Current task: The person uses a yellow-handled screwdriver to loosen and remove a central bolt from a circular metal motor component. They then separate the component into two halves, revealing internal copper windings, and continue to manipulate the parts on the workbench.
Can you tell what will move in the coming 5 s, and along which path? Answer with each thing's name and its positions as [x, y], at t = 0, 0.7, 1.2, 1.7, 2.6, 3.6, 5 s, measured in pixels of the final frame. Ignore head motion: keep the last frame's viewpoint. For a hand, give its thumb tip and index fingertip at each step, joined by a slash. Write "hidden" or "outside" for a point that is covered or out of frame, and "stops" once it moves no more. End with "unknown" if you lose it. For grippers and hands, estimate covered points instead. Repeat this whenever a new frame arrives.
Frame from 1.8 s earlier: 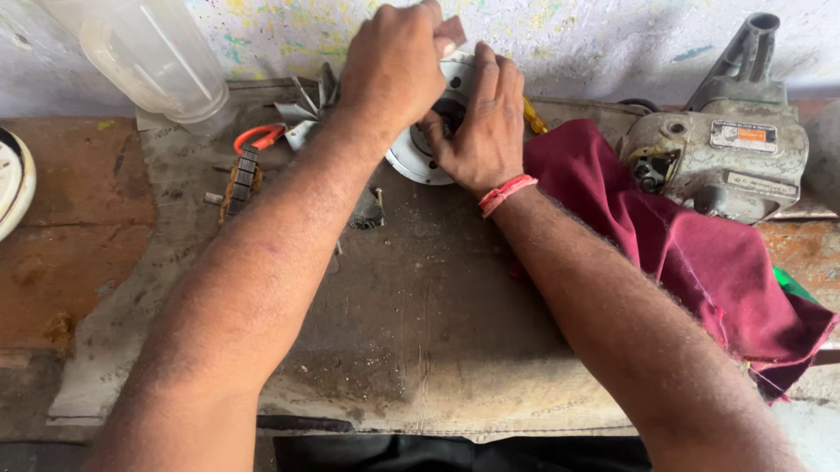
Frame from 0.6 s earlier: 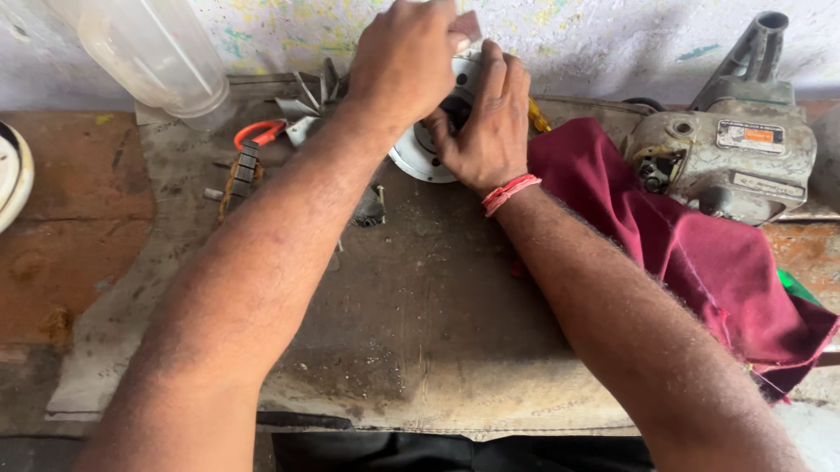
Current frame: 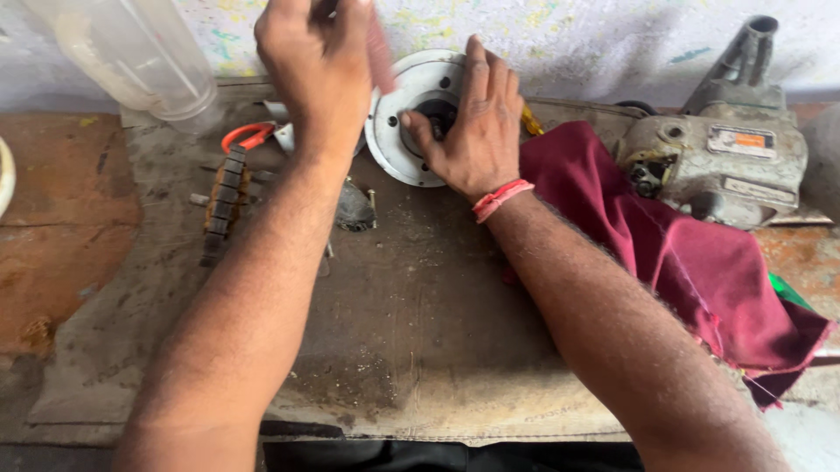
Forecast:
round silver motor end plate with shaft: [430, 118] [428, 122] [436, 118] [434, 121] [442, 120] [435, 120] [448, 120]
piece of brown sandpaper: [378, 52] [525, 25] [499, 72] [471, 48] [490, 53] [499, 74] [518, 80]
left hand: outside/[350, 8] [415, 55]/[403, 36] [450, 100]/[421, 56] [450, 102]/[424, 59] [451, 97]/[428, 53] [448, 103]/[425, 50] [452, 99]/[423, 40]
right hand: [406, 115]/[483, 34] [527, 54]/[532, 22] [507, 78]/[521, 67] [487, 52]/[495, 47] [497, 53]/[507, 50] [504, 79]/[516, 70] [513, 77]/[521, 73]

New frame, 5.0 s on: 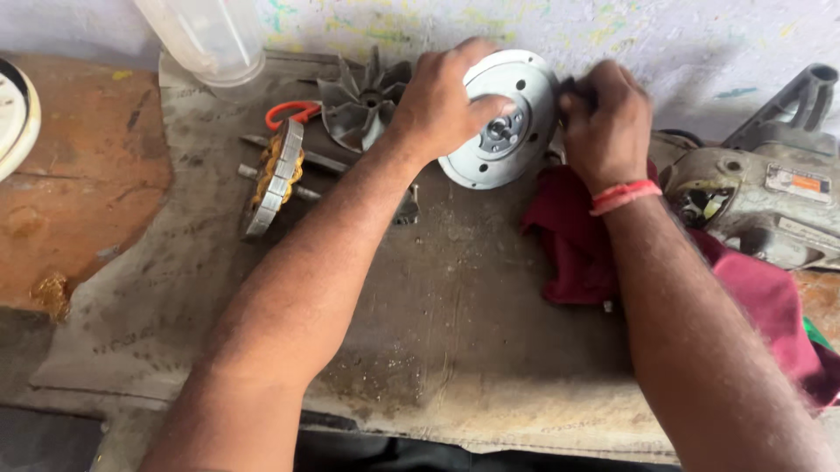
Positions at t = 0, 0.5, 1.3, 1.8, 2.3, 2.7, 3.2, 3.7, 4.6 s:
round silver motor end plate with shaft: [500, 121] [501, 122] [506, 121] [504, 128] [491, 142] [497, 136] [493, 137] [498, 127] [502, 126]
left hand: [507, 100]/[490, 38] [504, 106]/[496, 54] [504, 117]/[510, 55] [503, 115]/[519, 55] [503, 124]/[515, 61] [502, 119]/[519, 61] [498, 122]/[516, 62] [502, 114]/[517, 61] [501, 108]/[510, 57]
right hand: [567, 87]/[577, 84] [577, 92]/[573, 85] [550, 79]/[540, 77] [551, 86]/[525, 88] [523, 107]/[501, 98] [533, 86]/[507, 89] [521, 99]/[503, 97] [542, 82]/[522, 79] [565, 100]/[562, 88]

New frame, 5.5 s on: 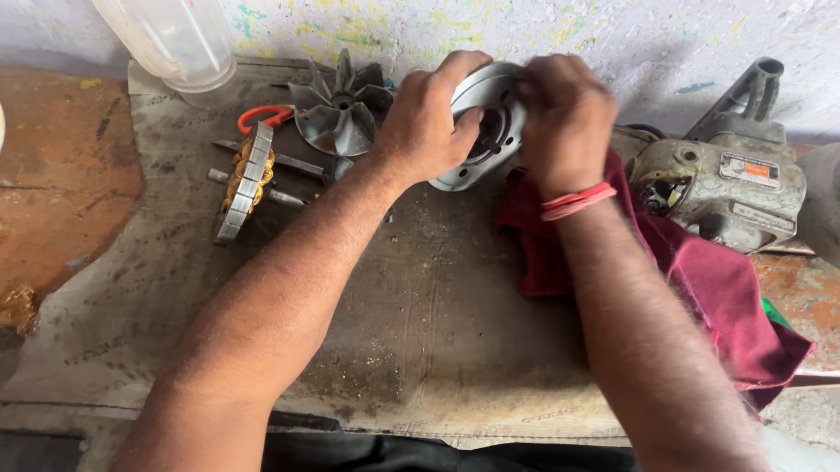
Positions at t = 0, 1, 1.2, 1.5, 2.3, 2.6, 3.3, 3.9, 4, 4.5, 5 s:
round silver motor end plate with shaft: [479, 126] [484, 123] [465, 123] [448, 123] [450, 123] [453, 124] [453, 122] [467, 113] stops
piece of brown sandpaper: [524, 89] [550, 90] [543, 99] [518, 118] [512, 123] [516, 122] [524, 123] [543, 103] [547, 100] [526, 4] [521, 48]
left hand: [480, 110]/[486, 58] [477, 105]/[482, 53] [472, 100]/[456, 59] [476, 102]/[443, 59] [390, 80]/[421, 57] [456, 54]/[437, 64] [477, 105]/[459, 65] [453, 75]/[445, 62] [455, 81]/[451, 67] [472, 95]/[447, 60] [481, 93]/[453, 70]
right hand: [527, 77]/[526, 73] [540, 77]/[538, 75] [545, 102]/[548, 93] [511, 129]/[511, 121] [508, 134]/[512, 130] [509, 133]/[513, 129] [514, 133]/[519, 129] [529, 111]/[532, 105] [535, 107]/[535, 104] [525, 11]/[521, 3] [506, 50]/[513, 41]

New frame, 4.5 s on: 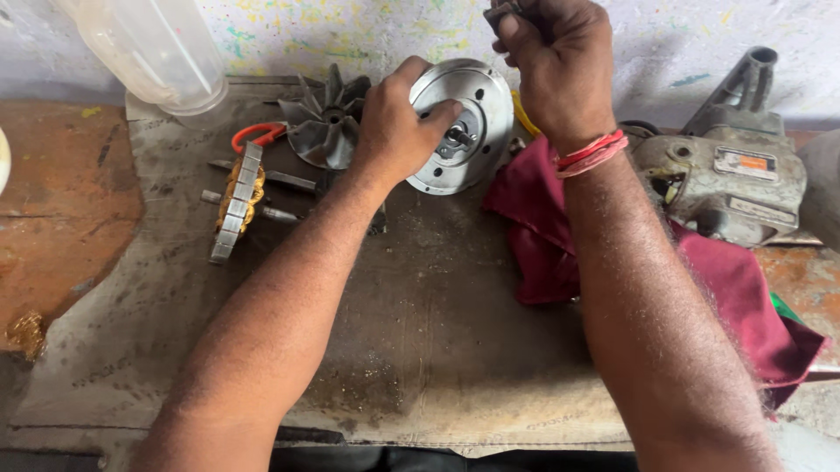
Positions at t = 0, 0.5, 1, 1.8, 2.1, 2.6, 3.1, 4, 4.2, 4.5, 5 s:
piece of brown sandpaper: [504, 16] [503, 57] [445, 58] [454, 59] [495, 67] [471, 60] [456, 55] [491, 61] [502, 68] [543, 79] [493, 89]
right hand: [504, 22]/[499, 15] [489, 60]/[496, 52] [460, 59]/[464, 51] [473, 66]/[471, 58] [492, 67]/[493, 60] [469, 63]/[475, 60] [464, 61]/[470, 60] [482, 65]/[489, 61] [491, 67]/[499, 62] [538, 79]/[551, 72] [498, 86]/[495, 83]

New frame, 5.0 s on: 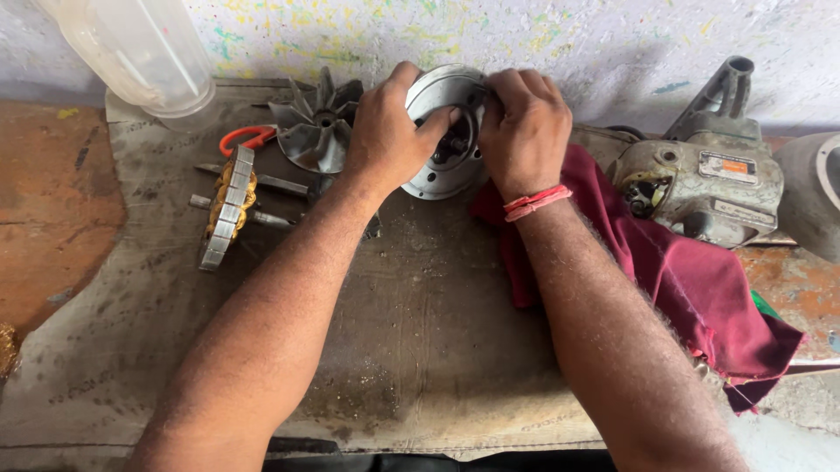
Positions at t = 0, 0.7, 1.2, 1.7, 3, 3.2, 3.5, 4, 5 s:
piece of brown sandpaper: [491, 94] [510, 104] hidden hidden [510, 100] [510, 118] [523, 138] [484, 117] [508, 135]
left hand: [458, 110]/[432, 85] [453, 88]/[432, 75] [457, 100]/[432, 82] [453, 102]/[435, 87] [459, 98]/[423, 61] [458, 102]/[423, 64] [452, 96]/[433, 87] [454, 89]/[434, 87] [454, 91]/[419, 53]
right hand: [495, 92]/[493, 89] [510, 108]/[514, 108] [496, 77]/[492, 92] [482, 91]/[464, 82] [506, 95]/[504, 100] [517, 116]/[518, 111] [535, 101]/[531, 87] [492, 134]/[498, 94] [513, 155]/[509, 110]

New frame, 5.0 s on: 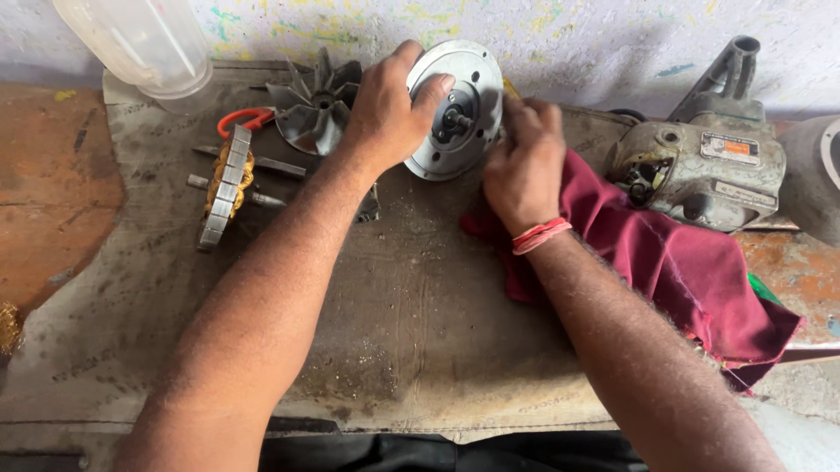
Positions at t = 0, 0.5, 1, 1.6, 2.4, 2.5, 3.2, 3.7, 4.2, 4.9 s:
round silver motor end plate with shaft: [454, 110] [453, 109] [458, 113] [456, 107] [454, 111] [455, 108] [443, 112] [434, 111] [428, 114] [428, 119]
piece of brown sandpaper: [505, 118] [490, 81] [484, 121] [485, 110] [486, 96] [486, 98] [488, 117] [522, 92] [498, 107] [497, 111]
left hand: [452, 73]/[417, 35] [452, 74]/[433, 53] [453, 75]/[434, 62] [454, 75]/[433, 66] [454, 82]/[431, 56] [456, 81]/[432, 58] [454, 95]/[416, 66] [438, 95]/[412, 60] [446, 92]/[415, 60] [449, 96]/[413, 72]
right hand: [510, 137]/[507, 92] [502, 154]/[498, 88] [481, 182]/[485, 103] [477, 191]/[490, 106] [460, 197]/[493, 105] [457, 198]/[488, 107] [471, 131]/[494, 116] [519, 61]/[526, 38] [490, 82]/[507, 66] [490, 78]/[508, 67]

